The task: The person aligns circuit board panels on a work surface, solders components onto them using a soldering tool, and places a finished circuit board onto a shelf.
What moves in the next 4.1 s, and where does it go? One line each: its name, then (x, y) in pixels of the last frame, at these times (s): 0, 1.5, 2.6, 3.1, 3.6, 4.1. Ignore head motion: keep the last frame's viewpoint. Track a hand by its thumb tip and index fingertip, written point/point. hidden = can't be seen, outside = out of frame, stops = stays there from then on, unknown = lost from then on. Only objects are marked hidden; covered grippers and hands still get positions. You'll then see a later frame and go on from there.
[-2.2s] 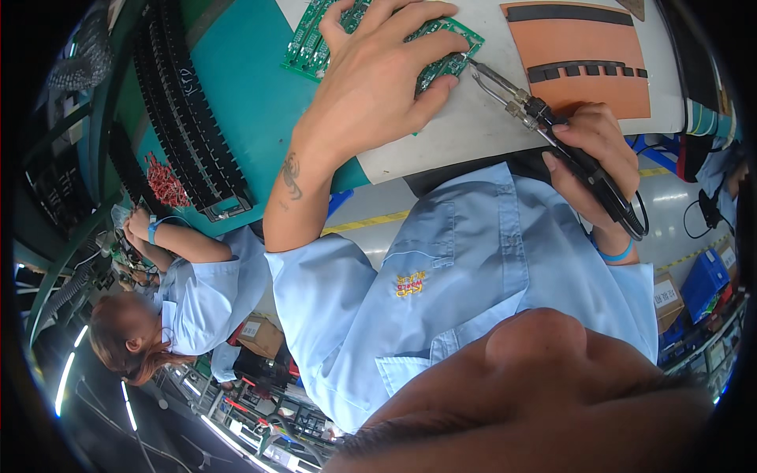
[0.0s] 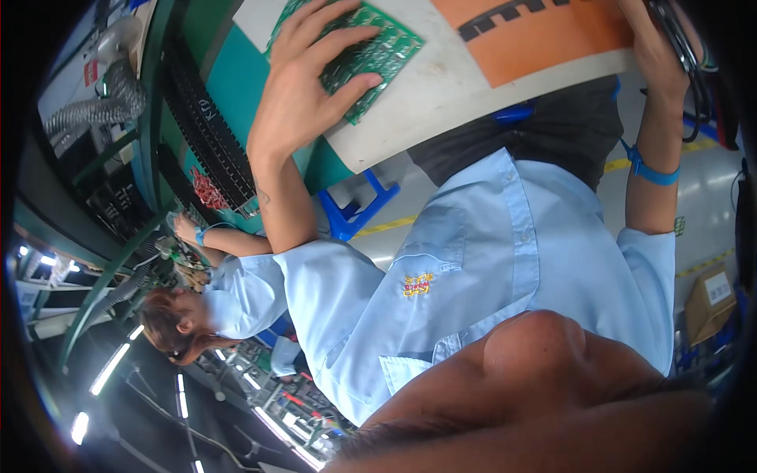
green circuit board panel: (345, 50) (369, 33) (361, 34) stops
black soldering iron with solder feeder: hidden (555, 96) (531, 114) (526, 113) (532, 113) (597, 33)
left hand: (359, 66)/(364, 24) (373, 67)/outside (376, 70)/outside (374, 69)/outside (373, 70)/outside (369, 77)/(331, 3)

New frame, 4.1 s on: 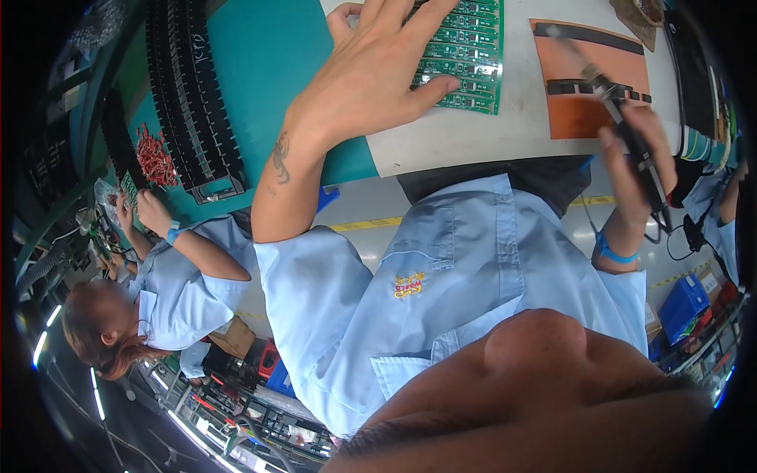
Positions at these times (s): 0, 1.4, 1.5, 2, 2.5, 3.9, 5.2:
green circuit board panel: (445, 41) (438, 43) (439, 42) (433, 43) (435, 46) hidden (429, 61)
black soldering iron with solder feeder: (623, 121) (566, 143) (571, 141) (562, 131) (561, 131) (564, 129) (633, 108)
left hand: (435, 80)/outside (434, 66)/outside (433, 64)/outside (428, 56)/outside (432, 56)/outside unknown
right hand: (592, 128)/(604, 95) (561, 172)/(562, 138) (564, 171)/(566, 137) (557, 160)/(558, 126) (555, 162)/(555, 124) (558, 160)/(559, 124) (611, 113)/(638, 82)

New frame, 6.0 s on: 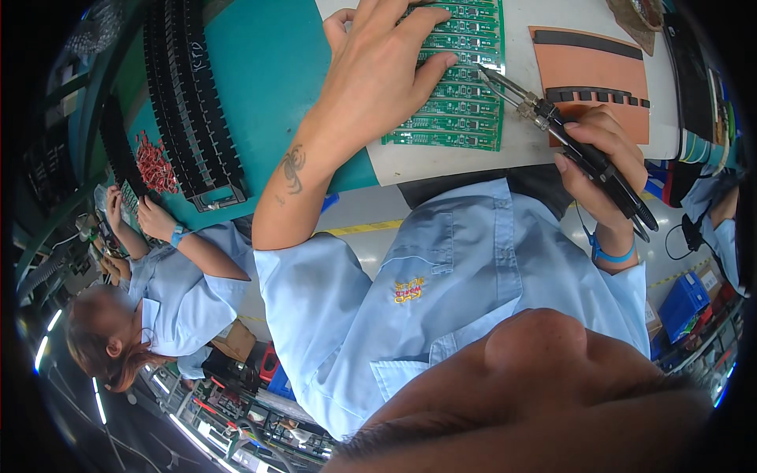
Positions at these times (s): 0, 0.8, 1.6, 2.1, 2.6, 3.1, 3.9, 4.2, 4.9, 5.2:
green circuit board panel: (446, 70) (436, 74) (448, 82) (448, 83) (446, 82) (446, 98) (450, 99) (448, 98) (446, 108) (448, 109)
black soldering iron with solder feeder: (568, 135) (677, 102) (572, 136) (570, 134) (626, 124) (612, 124) (572, 141) (571, 140) (644, 120) (577, 134)
left hand: (441, 59)/(445, 14) (442, 66)/(449, 22) (449, 55)/(458, 27) (448, 62)/(454, 35) (450, 63)/(456, 39) (447, 69)/(452, 47) (455, 60)/(458, 49) stops
right hand: (560, 164)/(562, 128) (641, 99)/(667, 78) (565, 161)/(568, 130) (563, 161)/(565, 129) (600, 143)/(618, 108) (602, 139)/(627, 109) (565, 168)/(566, 136) (566, 169)/(568, 136) (622, 128)/(648, 106) (569, 164)/(576, 131)

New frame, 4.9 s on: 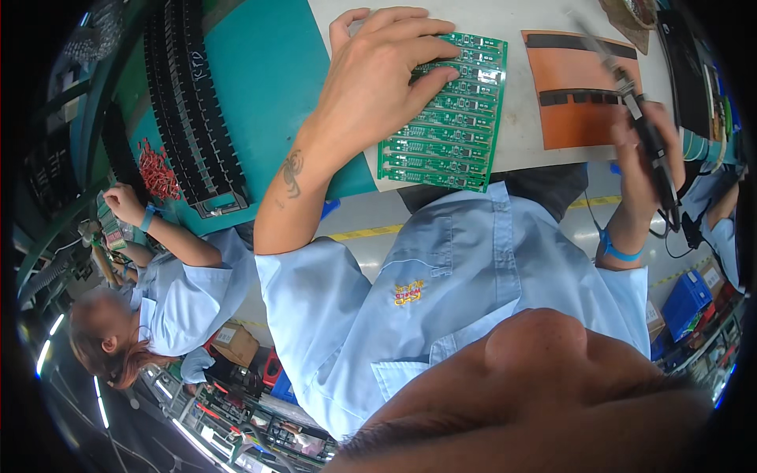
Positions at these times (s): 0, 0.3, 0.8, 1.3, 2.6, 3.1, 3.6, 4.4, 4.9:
black soldering iron with solder feeder: (638, 116) (572, 132) (568, 132) (567, 131) (573, 141) (573, 138) (577, 128) (578, 131) (569, 118)
right hand: (616, 125)/(641, 102) (565, 162)/(570, 129) (560, 160)/(565, 127) (561, 159)/(565, 124) (571, 171)/(570, 142) (569, 167)/(568, 135) (579, 158)/(574, 127) (577, 153)/(590, 119) (566, 144)/(567, 109)

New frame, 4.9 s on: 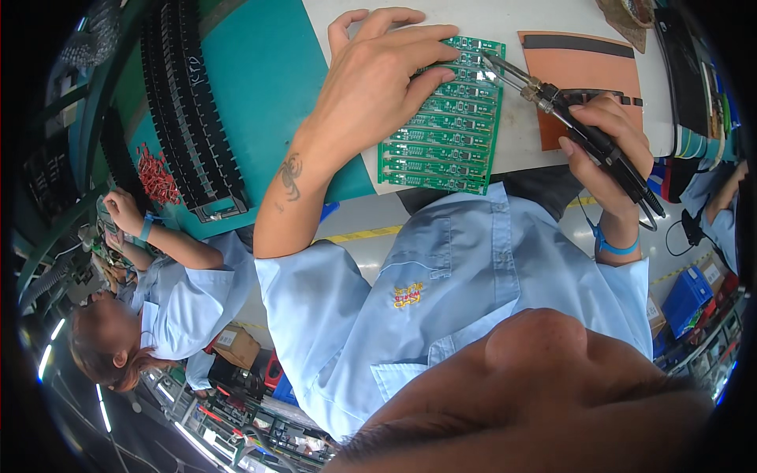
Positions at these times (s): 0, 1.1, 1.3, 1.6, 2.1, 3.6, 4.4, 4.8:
green circuit board panel: (441, 112) (442, 114) (429, 113) (425, 122) (425, 124) (422, 123) (417, 106) (415, 106)
black soldering iron with solder feeder: (570, 119) (669, 102) (638, 113) (575, 133) (566, 165) (609, 132) (597, 132) (568, 146)
left hand: (444, 71)/(447, 57) (435, 71)/(443, 36) (412, 68)/(415, 25) (409, 84)/(429, 37) (419, 88)/(444, 50) (415, 86)/(443, 46) (403, 66)/(421, 25) (402, 70)/(426, 29)
right hand: (567, 145)/(567, 111) (643, 104)/(667, 89) (615, 128)/(642, 102) (566, 169)/(581, 141) (558, 182)/(563, 169) (594, 151)/(614, 131) (581, 156)/(599, 130) (561, 171)/(568, 152)

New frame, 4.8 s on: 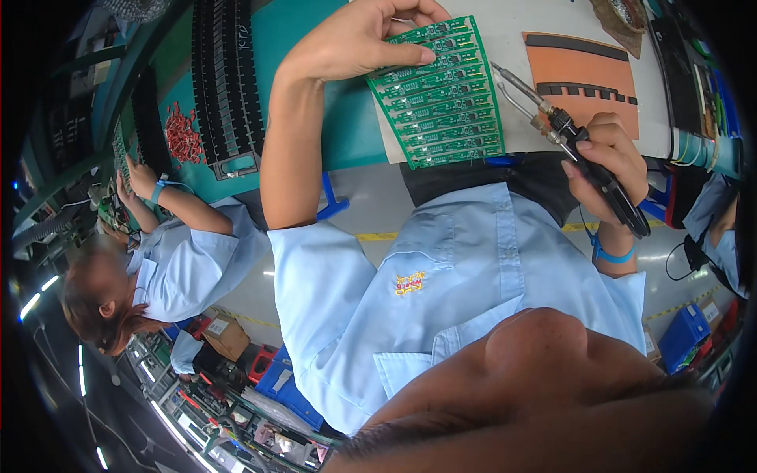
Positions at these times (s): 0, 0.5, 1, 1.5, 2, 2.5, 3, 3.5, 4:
green circuit board panel: (436, 96) (437, 96) (436, 97) (435, 98) (433, 99) (442, 98) (469, 111) (473, 111) (470, 131)
black soldering iron with solder feeder: (572, 141) (555, 143) (552, 143) (554, 146) (659, 121) (585, 137) (565, 71) (565, 65) (621, 83)
right hand: (566, 167)/(572, 144) (552, 168)/(553, 145) (551, 165)/(548, 146) (553, 171)/(550, 150) (623, 115)/(645, 93) (578, 149)/(593, 124) (524, 93)/(558, 36) (525, 83)/(556, 26) (580, 77)/(613, 40)

